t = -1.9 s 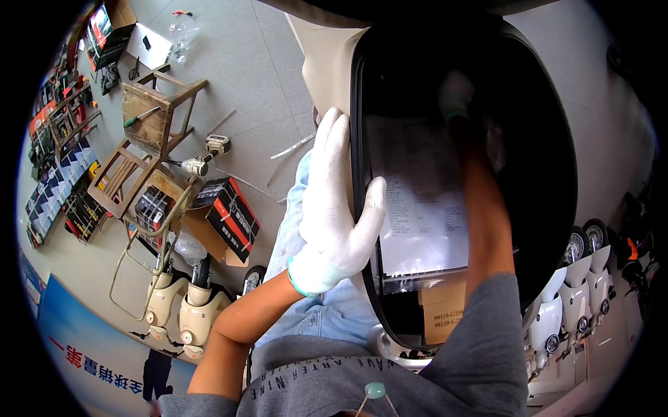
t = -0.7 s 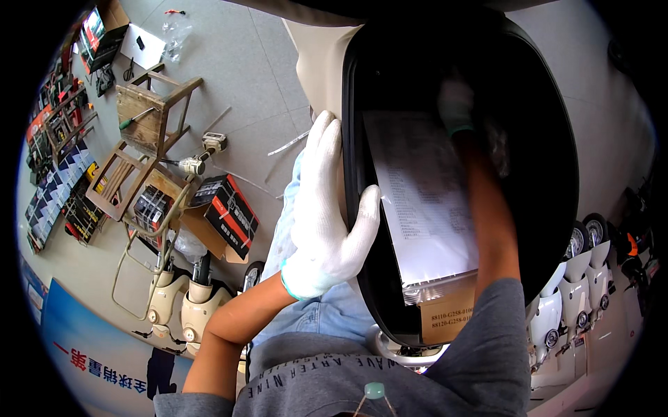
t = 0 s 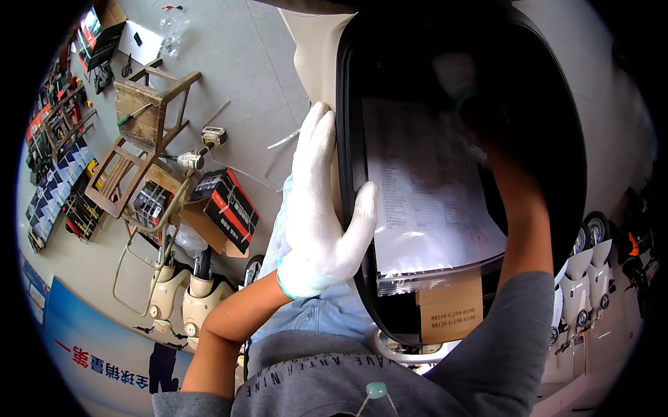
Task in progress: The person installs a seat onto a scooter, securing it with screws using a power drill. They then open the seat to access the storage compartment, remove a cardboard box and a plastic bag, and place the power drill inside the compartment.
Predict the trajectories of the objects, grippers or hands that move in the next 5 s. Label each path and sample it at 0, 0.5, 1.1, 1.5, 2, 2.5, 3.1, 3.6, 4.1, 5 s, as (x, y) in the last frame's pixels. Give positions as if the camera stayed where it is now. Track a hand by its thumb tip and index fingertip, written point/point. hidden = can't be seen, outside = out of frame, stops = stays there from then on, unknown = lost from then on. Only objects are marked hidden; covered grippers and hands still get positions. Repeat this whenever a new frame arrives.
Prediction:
cordless power drill: (199, 153) (199, 153) (209, 141) (196, 180) (261, 381) outside outside outside outside (481, 410)
small brown cardboard box: (451, 309) (451, 309) (451, 309) (451, 309) (451, 309) (470, 294) outside (61, 226) hidden hidden
clear plastic bag with printed papers: (430, 196) (430, 196) (430, 196) (430, 196) (430, 196) (430, 196) (209, 221) (140, 230) hidden hidden
left hand: (368, 189)/(332, 114) (360, 165)/(330, 112) (200, 142)/(199, 151) (194, 176)/(195, 177) (202, 336)/(195, 310) (435, 260)/(493, 259) (462, 386)/(503, 338) (55, 257)/(48, 237) unknown
right hand: (449, 66)/(450, 68) (455, 62)/(459, 57) (331, 342)/(314, 315) (249, 256)/(244, 235) (257, 363)/(253, 358) (370, 406)/(362, 390) outside outside outside/(474, 384) (430, 408)/(455, 357)

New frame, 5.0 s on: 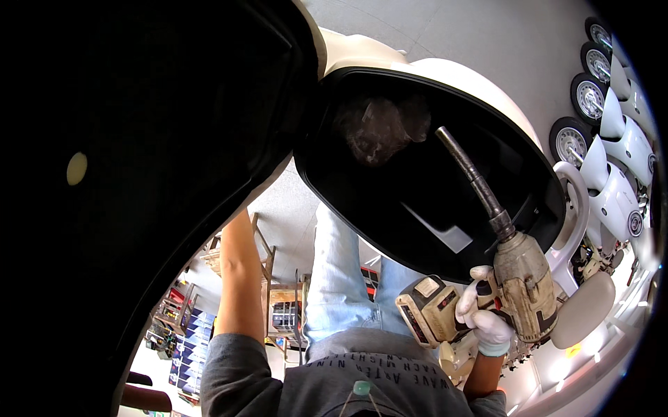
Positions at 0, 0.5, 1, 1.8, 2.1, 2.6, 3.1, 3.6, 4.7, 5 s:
cordless power drill: (501, 292) (509, 237) (438, 175) (416, 162) (415, 160) (414, 160) (412, 160) (404, 155) (385, 150) (382, 151)
left hand: (225, 179)/(220, 173) (383, 179)/(387, 169) (385, 139)/(376, 140) (350, 108)/(344, 112) (351, 102)/(336, 102) (351, 104)/(335, 99) (347, 102)/(335, 95) (345, 102)/(333, 97) (343, 122)/(346, 117) (357, 123)/(355, 118)
right hand: (478, 313)/(481, 266) (480, 269)/(486, 219) (425, 189)/(425, 179) (406, 169)/(402, 169) (408, 163)/(404, 167) (410, 169)/(403, 164) (413, 171)/(402, 165) (401, 160)/(395, 158) (375, 155)/(375, 149) (372, 159)/(375, 156)

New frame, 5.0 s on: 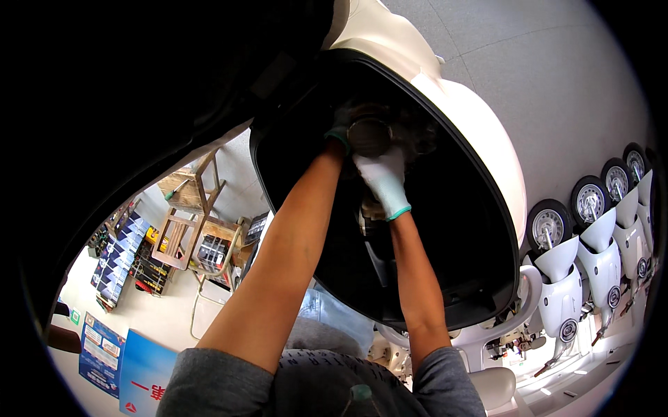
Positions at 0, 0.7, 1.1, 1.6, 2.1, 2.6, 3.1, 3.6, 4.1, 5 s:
cordless power drill: (372, 149) (386, 162) (395, 169) (404, 185) (404, 185) (408, 183) (405, 179) (400, 163) (398, 161) (397, 168)
left hand: (360, 100)/(361, 94) (362, 103)/(363, 93) (368, 104)/(363, 88) (351, 99)/(349, 84) (385, 84)/(376, 73) (367, 88)/(361, 78) (361, 80)/(360, 70) (364, 81)/(360, 68) (370, 90)/(362, 67) (355, 90)/(345, 86)
right hand: (358, 152)/(362, 151) (372, 152)/(374, 145) (379, 164)/(381, 158) (388, 181)/(390, 183) (398, 182)/(397, 186) (400, 180)/(391, 180) (399, 182)/(390, 182) (386, 158)/(384, 163) (384, 155)/(386, 150) (383, 165)/(386, 166)

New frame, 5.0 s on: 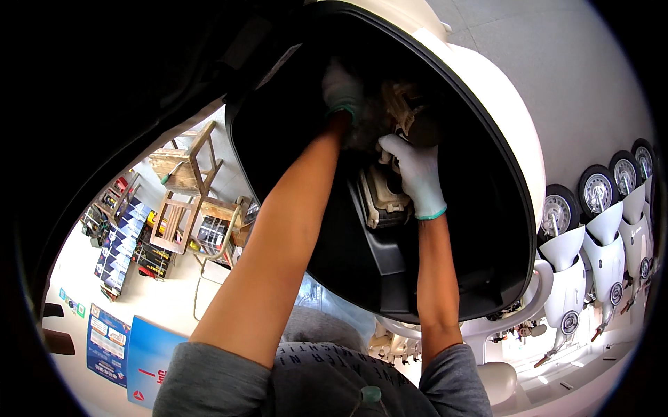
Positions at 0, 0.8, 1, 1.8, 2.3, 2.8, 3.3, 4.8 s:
cordless power drill: (401, 144) (402, 144) (402, 141) (409, 135) (402, 129) (406, 126) (396, 135) (387, 114)
left hand: (355, 59)/(343, 56) (370, 49)/(353, 53) (372, 48)/(357, 50) (370, 48)/(352, 42) (363, 74)/(357, 68) (364, 77)/(364, 70) (382, 87)/(385, 75) (382, 86)/(383, 71)
right hand: (385, 140)/(388, 142) (386, 143)/(388, 142) (386, 140)/(389, 143) (386, 129)/(383, 133) (376, 123)/(375, 124) (380, 119)/(381, 118) (393, 132)/(390, 143) (373, 115)/(378, 118)

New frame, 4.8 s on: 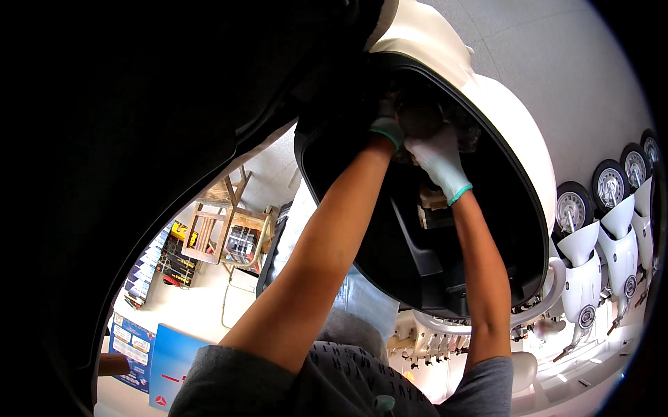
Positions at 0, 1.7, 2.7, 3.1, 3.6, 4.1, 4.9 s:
cordless power drill: (423, 136) (405, 163) (413, 170) (410, 169) (406, 169) (399, 167) (384, 173)
left hand: (409, 102)/(410, 88) (399, 140)/(391, 132) (367, 108)/(360, 100) (359, 105)/(355, 102) (351, 95)/(349, 93) (345, 91)/(342, 89) (358, 94)/(350, 89)
right hand: (411, 136)/(415, 139) (412, 172)/(418, 161) (417, 182)/(420, 178) (414, 182)/(414, 178) (413, 183)/(416, 177) (411, 182)/(413, 177) (406, 179)/(405, 171)

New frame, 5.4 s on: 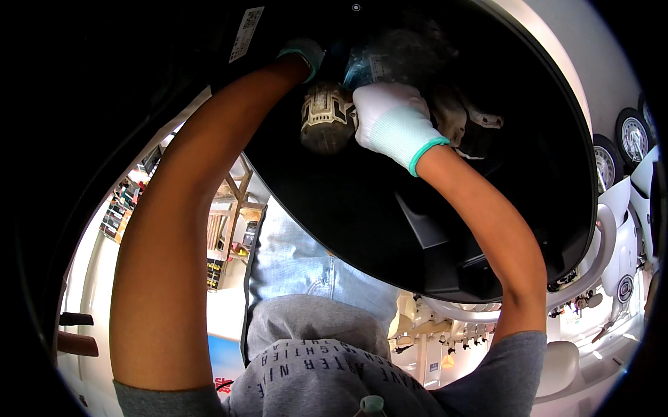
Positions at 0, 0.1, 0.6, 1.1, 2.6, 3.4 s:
cordless power drill: (347, 118) (348, 118) (349, 107) (326, 100) (339, 99) (428, 379)
left hand: (317, 55)/(312, 53) (316, 57)/(311, 54) (294, 79)/(298, 75) (285, 136)/(285, 113) (317, 127)/(305, 90) (426, 322)/(446, 306)
right hand: (368, 120)/(374, 116) (373, 119)/(376, 115) (383, 108)/(379, 104) (364, 112)/(368, 108) (362, 119)/(369, 115) (411, 392)/(416, 366)

